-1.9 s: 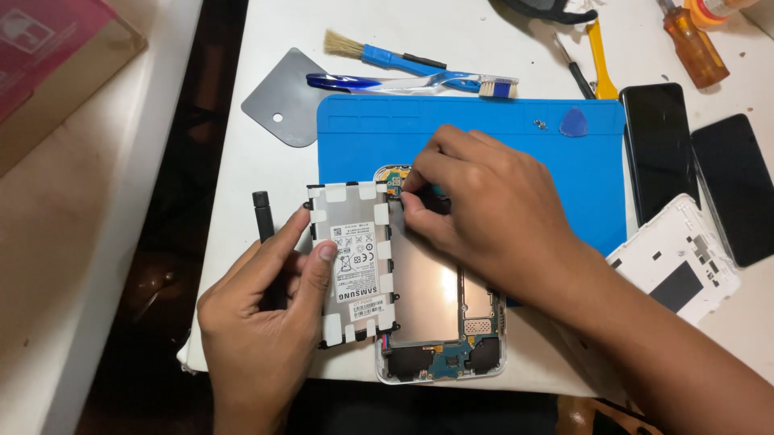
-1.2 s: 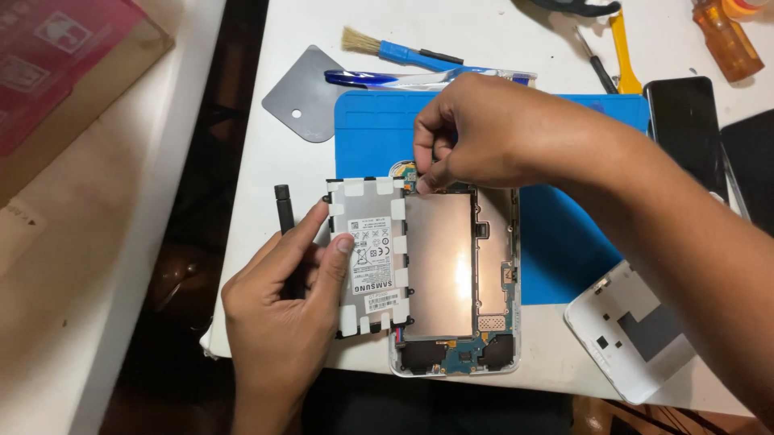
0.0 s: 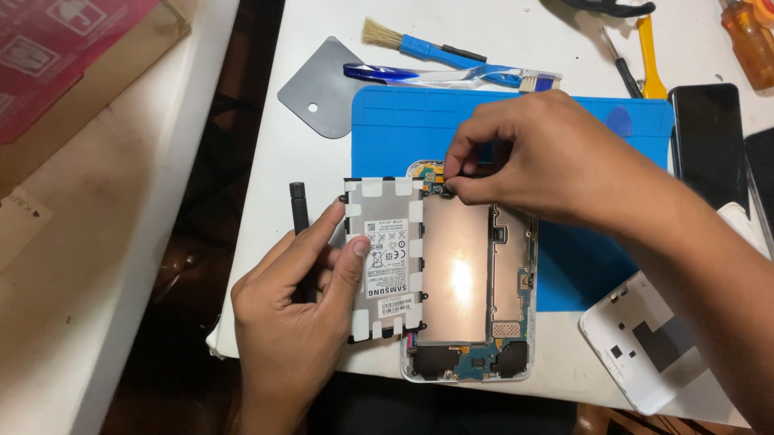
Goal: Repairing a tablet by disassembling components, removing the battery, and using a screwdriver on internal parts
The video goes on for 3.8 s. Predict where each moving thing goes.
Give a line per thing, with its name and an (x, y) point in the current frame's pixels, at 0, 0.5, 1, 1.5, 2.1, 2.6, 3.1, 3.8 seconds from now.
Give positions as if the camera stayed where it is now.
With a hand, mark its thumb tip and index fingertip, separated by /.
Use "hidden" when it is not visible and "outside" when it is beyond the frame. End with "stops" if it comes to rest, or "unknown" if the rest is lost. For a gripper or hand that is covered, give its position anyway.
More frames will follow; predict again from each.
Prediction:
Samsung tablet battery: (385, 259) (386, 259) (377, 256) (366, 252) (362, 252) (358, 255) (338, 266) (340, 266)
black precision screwdriver: (301, 222) (303, 222) (289, 222) (277, 225) (273, 225) (264, 227) (238, 234) (241, 230)
left hand: (362, 246)/(338, 203) (363, 246)/(340, 204) (350, 243)/(326, 203) (340, 243)/(310, 204) (334, 243)/(308, 203) (327, 246)/(299, 207) (299, 253)/(277, 216) (302, 253)/(283, 217)
right hand: (457, 187)/(452, 182) (462, 184)/(458, 191) (463, 184)/(456, 186) (448, 209)/(444, 195) (456, 213)/(440, 187) (477, 208)/(472, 176) (470, 223)/(465, 192) (472, 214)/(478, 184)

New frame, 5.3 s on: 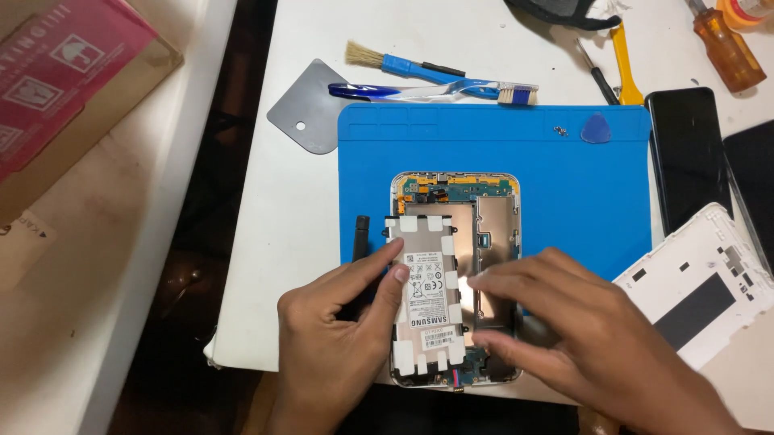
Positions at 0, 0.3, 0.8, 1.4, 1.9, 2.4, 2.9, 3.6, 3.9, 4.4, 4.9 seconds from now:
Samsung tablet battery: (426, 294) (433, 288) (439, 278) stops
black precision screwdriver: (360, 248) (369, 243) (364, 246) (372, 244) (374, 241) (371, 240) (369, 242) (393, 193) (419, 196) (422, 150) (433, 139)
left hand: (404, 278)/(396, 240) (421, 276)/(404, 226) (411, 272)/(401, 238) (416, 271)/(414, 246) (418, 270)/(416, 245) (415, 273)/(412, 243) (415, 270)/(412, 245) (417, 226)/(429, 191) (407, 232)/(423, 201) (438, 195)/(427, 193) (446, 190)/(439, 189)
right hand: (482, 350)/(470, 281) (453, 368)/(444, 263) (447, 362)/(444, 276) (445, 355)/(440, 272) (433, 306)/(443, 222) (426, 275)/(435, 189) (428, 262)/(435, 199) (431, 239)/(438, 199) (447, 232)/(457, 179) (462, 210)/(453, 189) (461, 208)/(454, 189)

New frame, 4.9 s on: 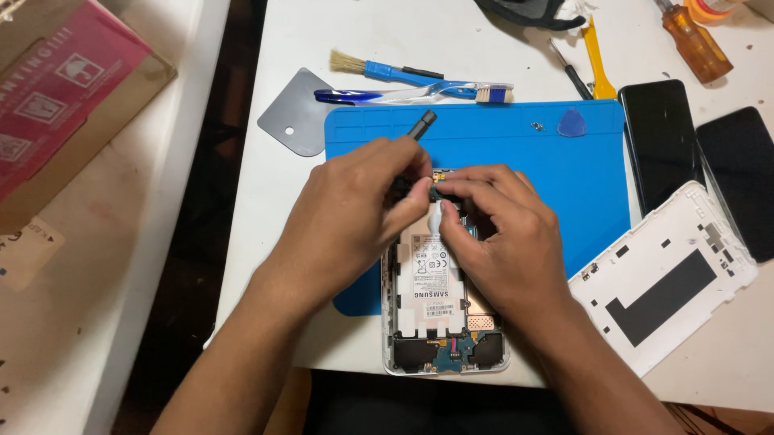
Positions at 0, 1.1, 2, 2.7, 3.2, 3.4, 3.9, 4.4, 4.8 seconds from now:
black precision screwdriver: (414, 138) (418, 149) (419, 158) (412, 147) (414, 149) (413, 147) (412, 151) (400, 145) (401, 146)
left hand: (429, 185)/(421, 185) (438, 192)/(444, 192) (442, 188)/(451, 184) (442, 193)/(451, 180) (443, 192)/(451, 179) (442, 191)/(450, 178) (431, 192)/(449, 178) (416, 185)/(431, 180) (416, 182)/(429, 175)
right hand: (445, 203)/(438, 185) (457, 198)/(453, 192) (449, 201)/(456, 191) (450, 200)/(456, 197) (464, 196)/(451, 193) (454, 204)/(448, 196) (452, 196)/(450, 191) (437, 195)/(437, 183) (438, 191)/(439, 181)

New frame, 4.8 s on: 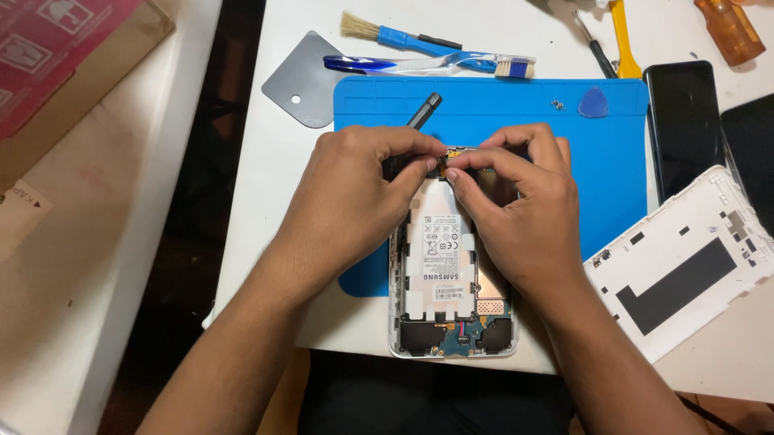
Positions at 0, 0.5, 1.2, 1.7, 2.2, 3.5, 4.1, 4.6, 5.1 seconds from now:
black precision screwdriver: (417, 121) (418, 119) (425, 117) (418, 107) (390, 89) (409, 122) (411, 125) (406, 119) (406, 118)
small black flex-cable component: (443, 166) (442, 165) (450, 168) (457, 158) (434, 137) (435, 176) (436, 175) stops
left hand: (432, 159)/(445, 153) (428, 158)/(447, 153) (436, 168)/(454, 166) (438, 159)/(451, 154) (415, 140)/(428, 135) (415, 176)/(431, 174) (420, 181)/(432, 176) (425, 174)/(427, 172) (426, 169)/(412, 171)
right hand: (452, 171)/(454, 161) (448, 175)/(451, 164) (450, 180)/(455, 148) (459, 179)/(466, 166) (517, 138)/(512, 128) (439, 191)/(444, 172) (437, 197)/(444, 172) (441, 185)/(448, 170) (448, 174)/(452, 158)

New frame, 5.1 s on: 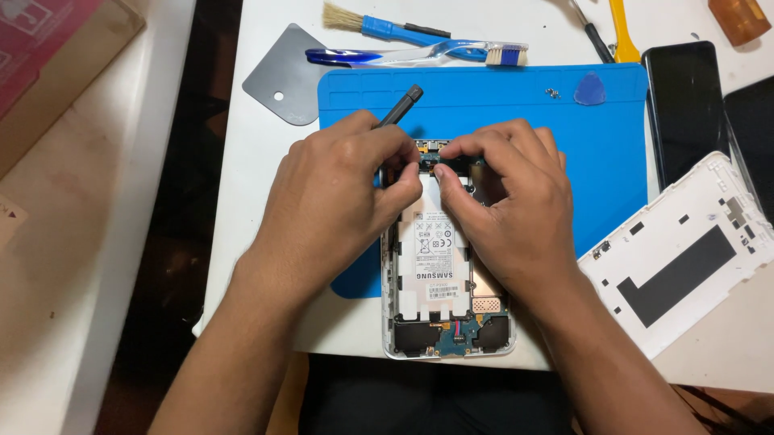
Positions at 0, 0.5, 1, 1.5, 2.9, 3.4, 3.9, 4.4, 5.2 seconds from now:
black precision screwdriver: (394, 114) (398, 116) (398, 127) (399, 120) (412, 123) (375, 88) (366, 86) (367, 72) (349, 196)
small black flex-cable component: (427, 166) (430, 167) (430, 166) (432, 167) (435, 166) (406, 122) (401, 120) stops
left hand: (417, 166)/(403, 169) (419, 170)/(404, 171) (416, 179)/(404, 180) (413, 173)/(405, 171) (432, 170)/(428, 152) (397, 126)/(399, 114) (400, 127)/(390, 104) (398, 113)/(382, 111) (369, 116)/(385, 21)
right hand: (440, 170)/(444, 154) (447, 176)/(438, 165) (448, 184)/(445, 182) (444, 183)/(451, 172) (440, 184)/(442, 170) (442, 187)/(446, 171) (446, 191)/(447, 172) (420, 217)/(444, 170) (451, 169)/(425, 188)

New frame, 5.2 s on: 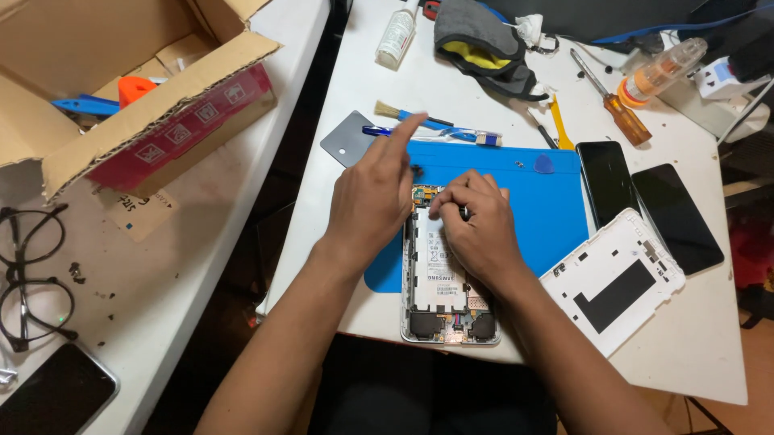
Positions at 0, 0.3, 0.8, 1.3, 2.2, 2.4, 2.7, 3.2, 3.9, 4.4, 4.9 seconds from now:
Samsung tablet battery: (439, 261) (439, 261) (439, 261) (439, 261) (569, 220) (565, 221) (552, 219) (561, 191) stops
black precision screwdriver: (390, 204) (385, 238) (380, 287) (382, 266) (411, 161) (417, 156) (425, 162) (428, 173) (436, 205) stops
left hand: (403, 162)/(419, 112) (391, 237)/(377, 231) (373, 268)/(367, 260) (407, 266)/(406, 253) (424, 169)/(414, 162) (420, 166)/(408, 163) (418, 173)/(421, 159) (449, 180)/(449, 178) (433, 217)/(440, 208) stops
right hand: (450, 204)/(432, 216) (450, 196)/(432, 206) (448, 334)/(454, 306) (460, 338)/(463, 325) (617, 258)/(618, 254) (611, 262)/(606, 263) (574, 269)/(574, 260) (444, 189)/(442, 190) (457, 210)/(447, 203) stops

